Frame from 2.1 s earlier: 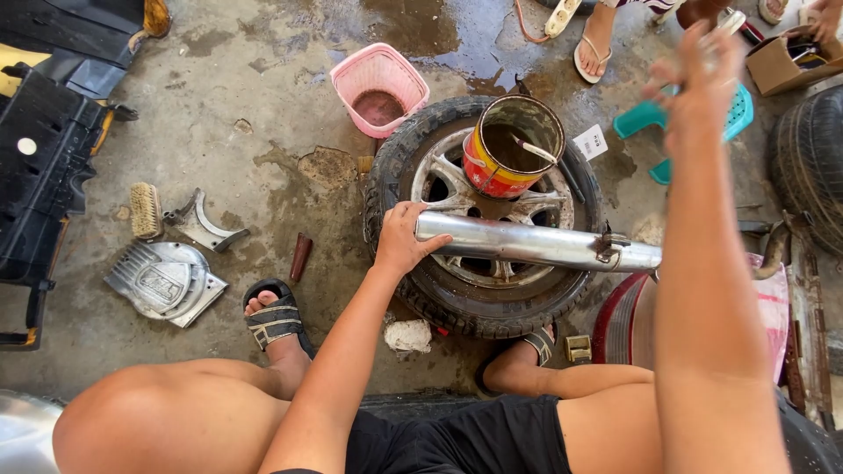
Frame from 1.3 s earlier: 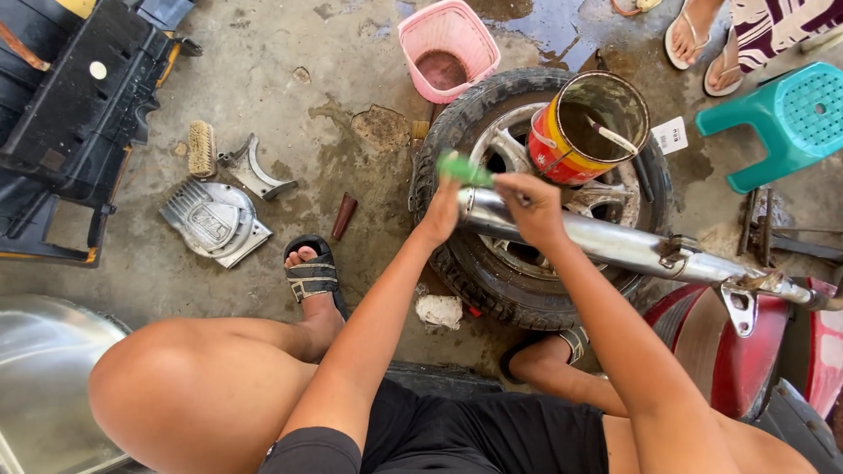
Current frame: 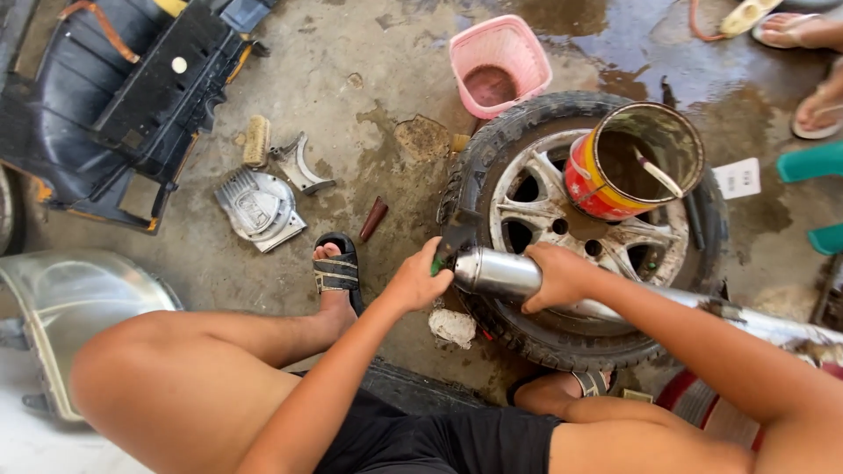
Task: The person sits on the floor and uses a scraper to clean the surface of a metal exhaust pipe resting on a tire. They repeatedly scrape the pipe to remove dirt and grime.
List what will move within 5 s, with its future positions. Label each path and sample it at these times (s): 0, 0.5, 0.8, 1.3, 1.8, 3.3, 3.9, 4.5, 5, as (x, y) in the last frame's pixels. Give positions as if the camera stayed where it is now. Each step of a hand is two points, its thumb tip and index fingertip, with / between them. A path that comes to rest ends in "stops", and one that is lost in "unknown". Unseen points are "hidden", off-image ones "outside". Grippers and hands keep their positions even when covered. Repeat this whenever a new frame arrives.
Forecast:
chrome exhaust pipe: (672, 302) (674, 294) (678, 287) (654, 291) (651, 292) stops
green-handled scraper: (449, 250) (411, 248) (434, 273) (433, 279) (436, 282) (434, 272) (432, 276) (429, 266) (436, 272)
left hand: (455, 275)/(442, 241) (411, 279)/(399, 246) (434, 291)/(422, 255) (437, 298)/(448, 273) (439, 298)/(451, 275) (440, 294)/(448, 263) (440, 296)/(445, 266) (427, 286)/(442, 261) (438, 291)/(453, 265)
right hand: (524, 314)/(525, 265) (518, 287)/(529, 238) (520, 271)/(536, 218) (505, 283)/(519, 237) (502, 284)/(506, 230) (503, 277)/(509, 225) stops

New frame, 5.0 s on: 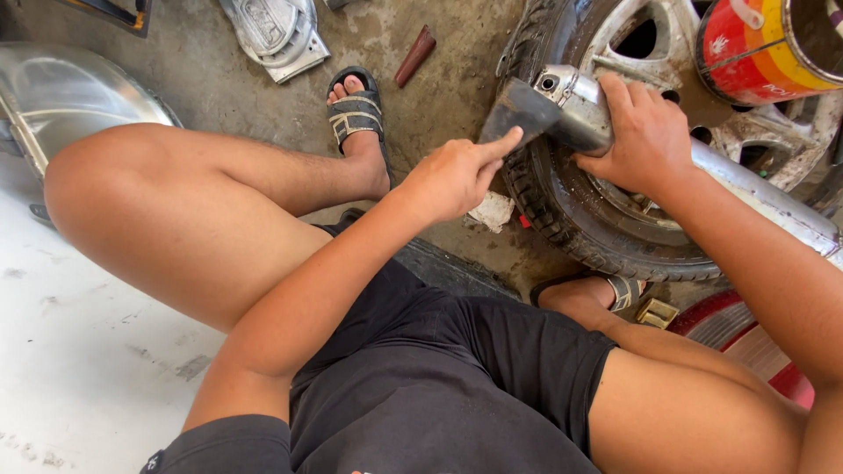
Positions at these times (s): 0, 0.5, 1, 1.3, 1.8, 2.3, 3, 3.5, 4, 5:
chrome exhaust pipe: (771, 207) (773, 201) (764, 200) (767, 199) (763, 196) (762, 194) (757, 192) (756, 191) (752, 193) (788, 222)
green-handled scraper: (498, 137) (493, 127) (479, 121) (478, 117) (472, 119) (474, 105) (480, 124) (488, 141) (490, 136) (602, 69)
left hand: (496, 162)/(520, 132) (488, 155)/(515, 129) (476, 149)/(507, 119) (470, 146)/(504, 121) (460, 147)/(495, 123) (460, 127)/(503, 119) (479, 154)/(507, 120) (483, 178)/(507, 140) (486, 167)/(514, 133) (607, 104)/(578, 118)
right hand: (578, 157)/(603, 83) (575, 163)/(597, 82) (573, 168)/(594, 93) (573, 169)/(592, 93) (573, 170)/(591, 95) (573, 170)/(589, 92) (572, 172)/(591, 93) (571, 169)/(590, 92) (570, 171)/(587, 95) (555, 178)/(605, 95)

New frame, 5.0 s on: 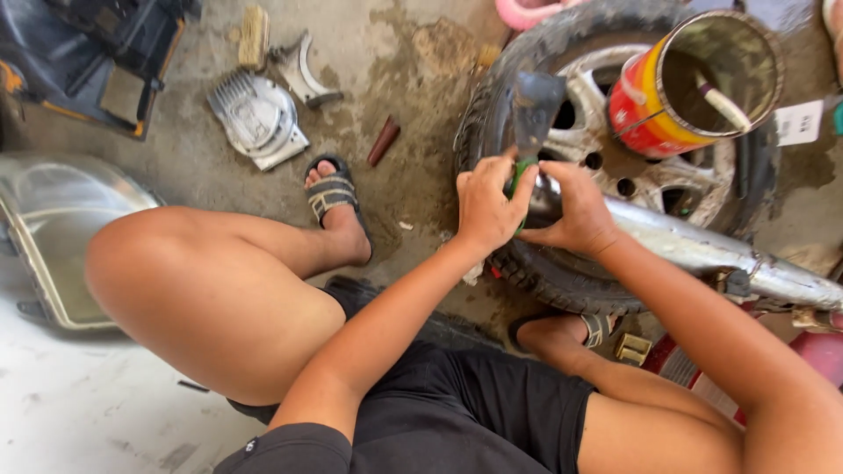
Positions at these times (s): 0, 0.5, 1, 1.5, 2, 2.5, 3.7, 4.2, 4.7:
chrome exhaust pipe: (695, 250) (702, 256) (691, 247) (671, 242) (667, 250) (649, 237) (690, 241) (638, 241) (643, 232)
green-handled scraper: (528, 145) (531, 160) (541, 154) (575, 181) (567, 197) (552, 197) (547, 199) (547, 179) (552, 172)
left hand: (537, 171)/(518, 182) (537, 165)/(517, 147) (532, 187)/(514, 161) (517, 209)/(511, 158) (513, 214)/(507, 167) (512, 217)/(507, 169) (512, 222)/(501, 169) stops
right hand: (511, 231)/(538, 163) (534, 220)/(541, 169) (598, 189)/(578, 154) (603, 216)/(635, 190) (605, 237)/(578, 199) (546, 224)/(545, 193) (549, 219)/(546, 200) (548, 197)/(542, 182) (559, 187)/(551, 175)

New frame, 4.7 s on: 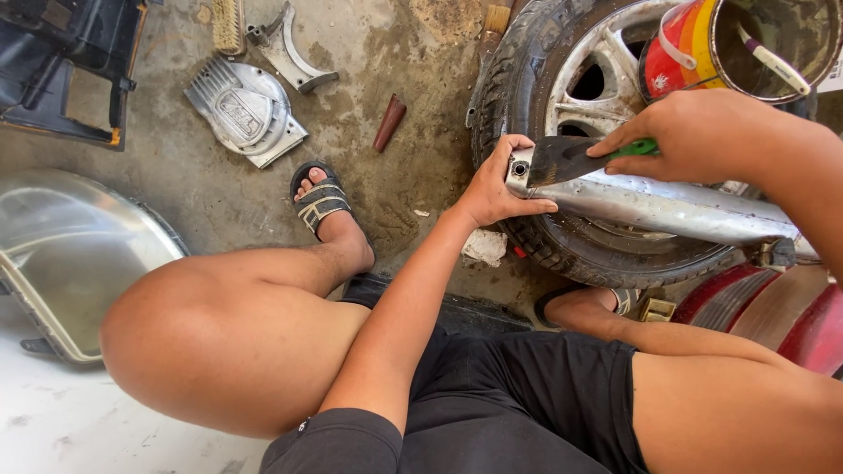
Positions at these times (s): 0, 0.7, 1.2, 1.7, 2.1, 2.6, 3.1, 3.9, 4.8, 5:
chrome exhaust pipe: (705, 215) (715, 218) (714, 219) (712, 214) (716, 216) (714, 214) (714, 213) (717, 207) (713, 197) (716, 197)
green-handled scraper: (601, 154) (582, 92) (609, 80) (624, 89) (603, 99) (614, 115) (620, 123) (575, 58) (522, 67) (514, 65)
left hand: (551, 207)/(531, 148) (553, 207)/(526, 127) (551, 209)/(528, 140) (554, 201)/(528, 143) (554, 197)/(529, 144) (556, 196)/(528, 139) (557, 195)/(529, 139) (552, 196)/(523, 145) (548, 198)/(526, 121) (547, 196)/(528, 121)
right hand: (612, 172)/(598, 157) (571, 54)/(567, 67) (629, 24)/(608, 49) (655, 38)/(633, 58) (621, 52)/(592, 109) (640, 70)/(596, 119) (646, 80)/(609, 120) (557, 14)/(552, 47) (490, 38)/(499, 68) (483, 48)/(498, 87)

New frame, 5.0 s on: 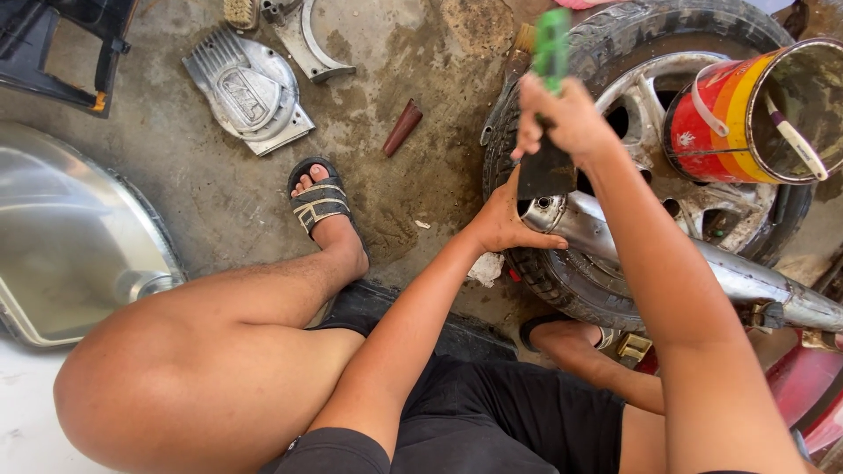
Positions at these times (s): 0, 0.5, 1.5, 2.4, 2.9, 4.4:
chrome exhaust pipe: (731, 274) (728, 275) (721, 281) (713, 276) (716, 279) (732, 285)
green-handled scraper: (549, 108) (540, 117) (557, 104) (641, 163) (621, 131) (601, 134)
left hand: (563, 244)/(551, 161) (560, 247)/(546, 159) (560, 246)/(549, 159) (562, 243)/(540, 187) (563, 245)/(541, 193) (565, 245)/(538, 164)
right hand: (519, 84)/(529, 127) (509, 93)/(525, 128) (527, 75)/(536, 106) (662, 122)/(619, 166) (631, 87)/(618, 111) (616, 87)/(596, 108)

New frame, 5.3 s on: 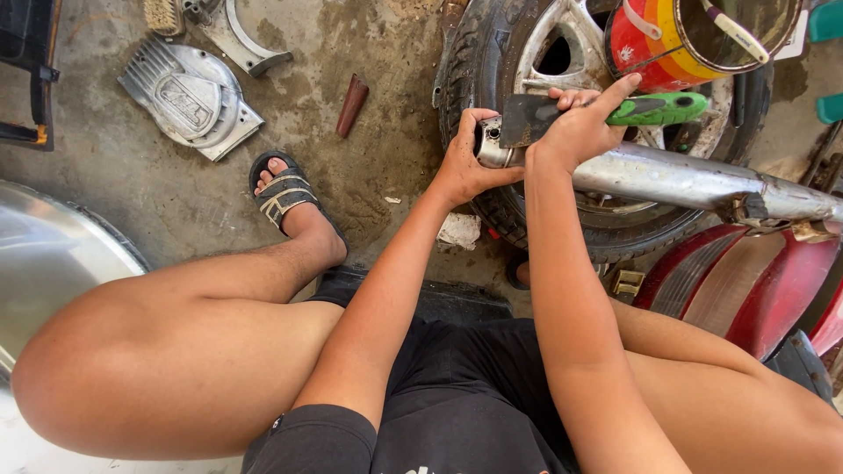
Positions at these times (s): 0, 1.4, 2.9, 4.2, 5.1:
green-handled scraper: (595, 113) (580, 158) (574, 161) (622, 108) (472, 176)
left hand: (524, 170)/(498, 121) (539, 162)/(509, 109) (536, 171)/(509, 115) (529, 177)/(506, 114) (514, 162)/(508, 120)
right hand: (634, 80)/(629, 116) (557, 171)/(559, 162) (553, 171)/(549, 165) (601, 88)/(584, 86) (476, 172)/(464, 168)

